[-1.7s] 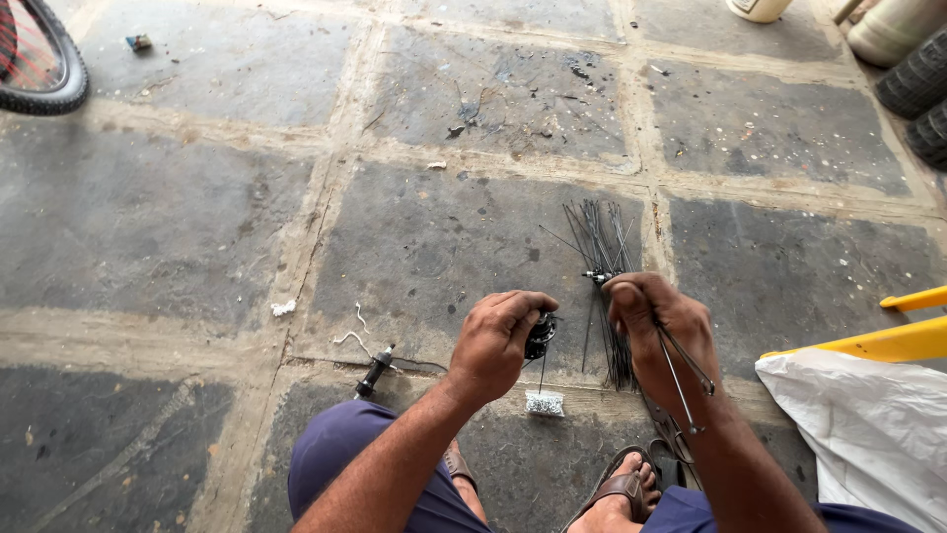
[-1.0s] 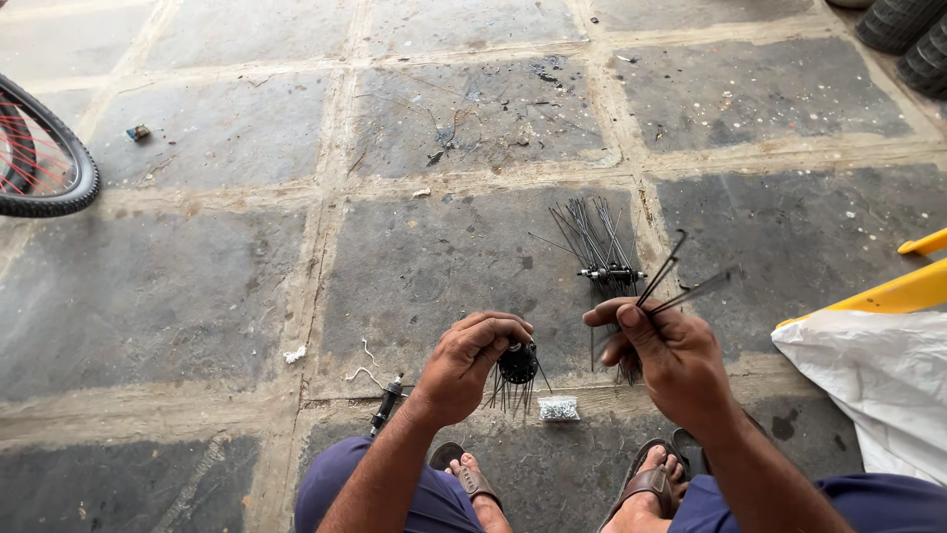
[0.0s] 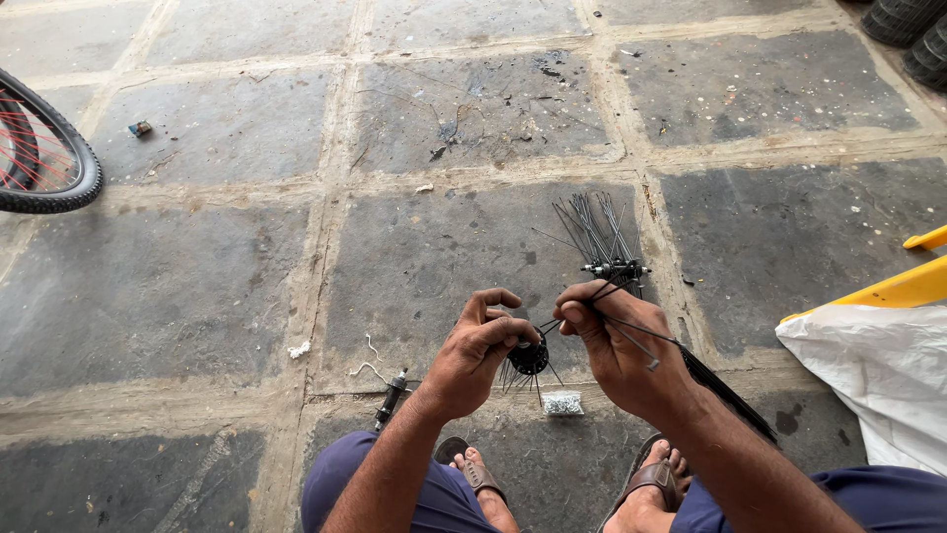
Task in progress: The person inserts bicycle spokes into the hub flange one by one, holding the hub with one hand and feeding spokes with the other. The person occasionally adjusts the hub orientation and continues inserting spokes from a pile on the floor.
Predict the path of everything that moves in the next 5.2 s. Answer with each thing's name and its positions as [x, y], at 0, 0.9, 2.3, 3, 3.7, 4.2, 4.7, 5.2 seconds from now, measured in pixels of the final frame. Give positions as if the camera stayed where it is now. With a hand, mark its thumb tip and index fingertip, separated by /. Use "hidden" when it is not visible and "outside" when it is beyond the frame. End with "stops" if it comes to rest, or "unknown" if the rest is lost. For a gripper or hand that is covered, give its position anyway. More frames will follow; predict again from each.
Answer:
black bicycle hub with spokes: [527, 355] [530, 354] [572, 349] [580, 301] [601, 273] [544, 351] [531, 366] [535, 373]
small bunch of black spokes: [604, 308] [609, 311] [594, 240] [632, 219] [658, 278] [662, 353] [729, 336] [703, 335]
left hand: [516, 337]/[536, 339] [516, 336]/[536, 340] [516, 413]/[497, 346] [522, 320]/[595, 287] [562, 296]/[511, 302] [499, 314]/[488, 323] [461, 313]/[454, 339] [487, 336]/[448, 350]
right hand: [569, 313]/[562, 308] [585, 324]/[580, 322] [591, 257]/[579, 258] [621, 230]/[616, 220] [629, 298]/[631, 280] [650, 357]/[637, 355] [697, 329]/[677, 329] [659, 331]/[647, 327]

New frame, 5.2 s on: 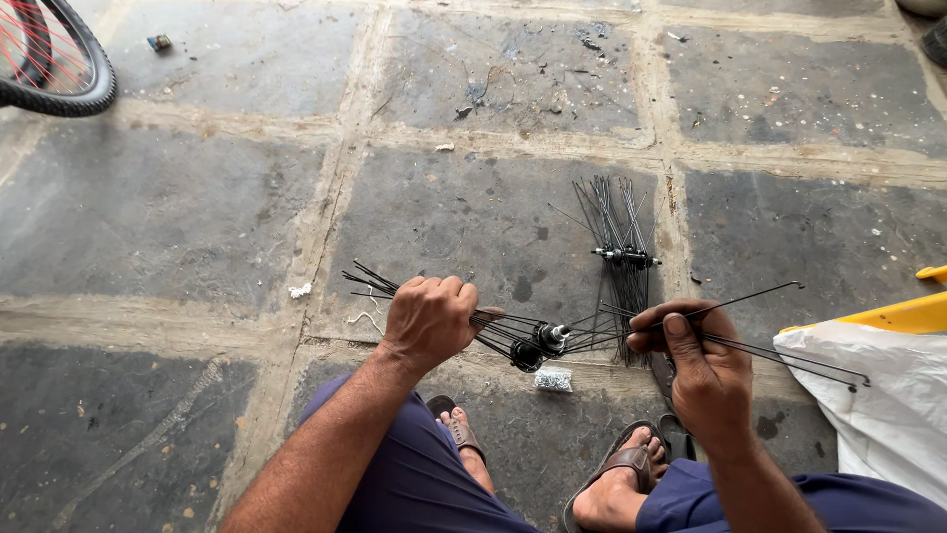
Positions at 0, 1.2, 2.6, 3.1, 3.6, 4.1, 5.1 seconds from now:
black bicycle hub with spokes: [539, 346] [561, 330] [550, 327] [506, 347] [477, 380] [510, 355] [528, 338]
small bunch of black spokes: [718, 332] [687, 348] hidden hidden hidden hidden hidden
large bunch of black spokes: hidden hidden hidden hidden [682, 421] [726, 366] hidden
left hand: [496, 303]/[455, 311] [514, 302]/[466, 309] [497, 298]/[446, 312] [449, 316]/[394, 332] [413, 338]/[365, 357] [447, 319]/[397, 335] [483, 303]/[437, 308]
right hand: [674, 321]/[662, 316] [649, 342]/[634, 338] [601, 361]/[629, 300] [708, 393]/[717, 390] [707, 440]/[704, 433] [713, 373]/[718, 383] [856, 319]/[853, 315]

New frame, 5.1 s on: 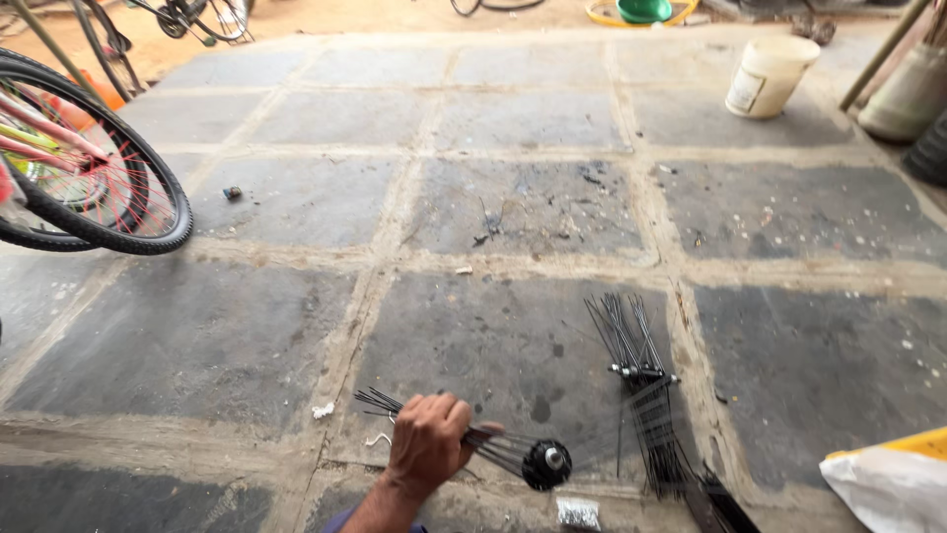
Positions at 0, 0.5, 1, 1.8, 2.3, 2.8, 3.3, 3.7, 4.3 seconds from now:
black bicycle hub with spokes: [546, 463] [549, 470] [545, 512] outside outside outside outside stops
large bunch of black spokes: hidden hidden [768, 413] [665, 509] [602, 531] outside outside outside outside
left hand: [501, 427]/[457, 431] [505, 427]/[462, 427] [510, 460]/[466, 443] [505, 474]/[460, 458] [497, 475]/[451, 457] [492, 481]/[445, 460] stops
right hand: [895, 442]/[890, 438] [874, 410]/[866, 401] [694, 411]/[685, 399] [614, 492]/[591, 491] [562, 524]/[553, 504] [565, 508]/[559, 508] [564, 508]/[558, 508] [595, 523]/[581, 522] outside/[551, 517]

